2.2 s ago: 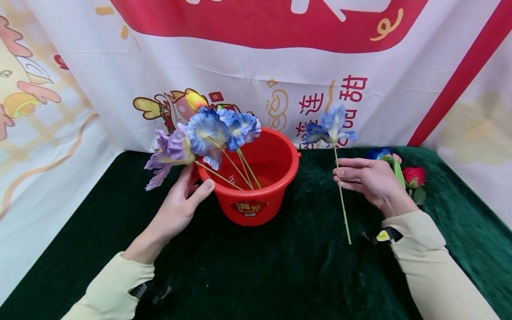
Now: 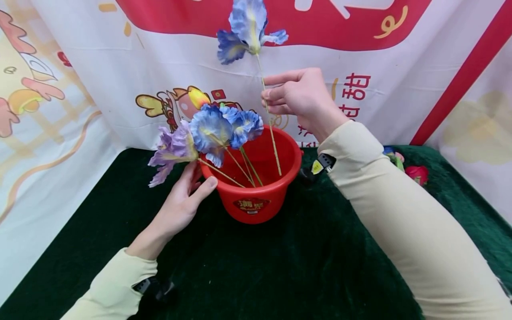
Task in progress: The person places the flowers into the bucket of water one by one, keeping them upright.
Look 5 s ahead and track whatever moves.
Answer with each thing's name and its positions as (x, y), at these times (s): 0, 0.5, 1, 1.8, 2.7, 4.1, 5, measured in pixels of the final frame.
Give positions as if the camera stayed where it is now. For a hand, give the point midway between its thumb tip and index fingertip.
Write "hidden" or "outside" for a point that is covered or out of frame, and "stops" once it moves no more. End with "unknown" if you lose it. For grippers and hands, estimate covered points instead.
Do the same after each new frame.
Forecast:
light blue iris: (251, 37) (233, 76) (231, 99) (240, 103) stops
right hand: (258, 88) (247, 125) (247, 143) (297, 131) (388, 156) unknown

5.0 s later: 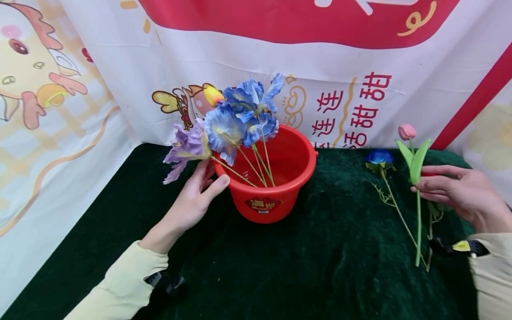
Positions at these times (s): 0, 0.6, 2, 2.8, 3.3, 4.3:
pink tulip with green leaves: (415, 169) (399, 151) (340, 78) (288, 105) (283, 117) (283, 118)
right hand: (412, 171) (393, 157) (326, 95) (288, 129) (283, 133) (385, 139)

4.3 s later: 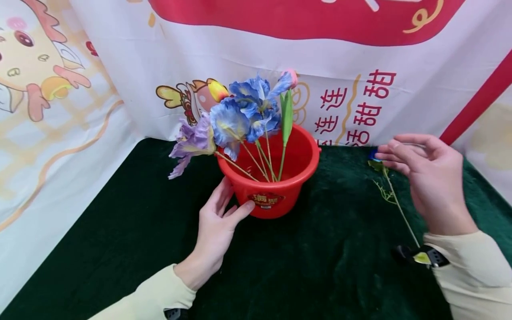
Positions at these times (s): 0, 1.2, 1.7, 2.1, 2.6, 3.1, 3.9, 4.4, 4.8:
dark blue rose: (376, 160) (376, 160) (376, 160) (386, 160) (393, 153) (409, 139) (385, 120) (367, 74) (361, 62)
right hand: (389, 137) (409, 179) (396, 193) (391, 195) (386, 184) (384, 172) (367, 150) (343, 106) (331, 93)

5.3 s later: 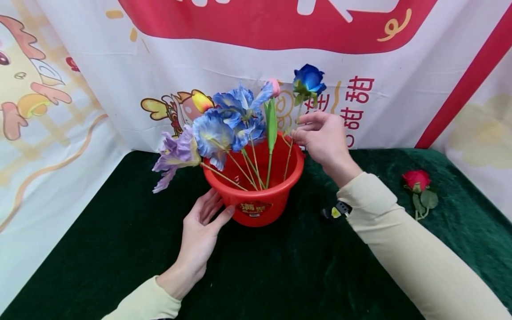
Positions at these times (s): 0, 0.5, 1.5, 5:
dark blue rose: (308, 84) (289, 104) (286, 114) (286, 114)
right hand: (291, 126) (284, 133) (344, 153) unknown

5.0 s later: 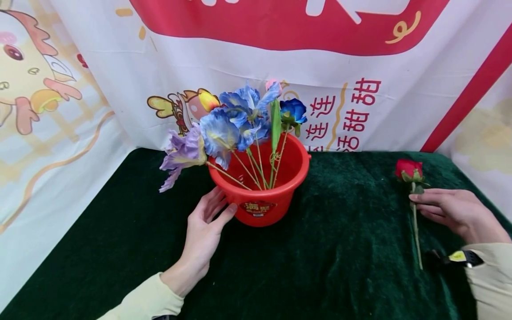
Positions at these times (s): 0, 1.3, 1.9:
red rose: hidden (347, 92) (322, 97)

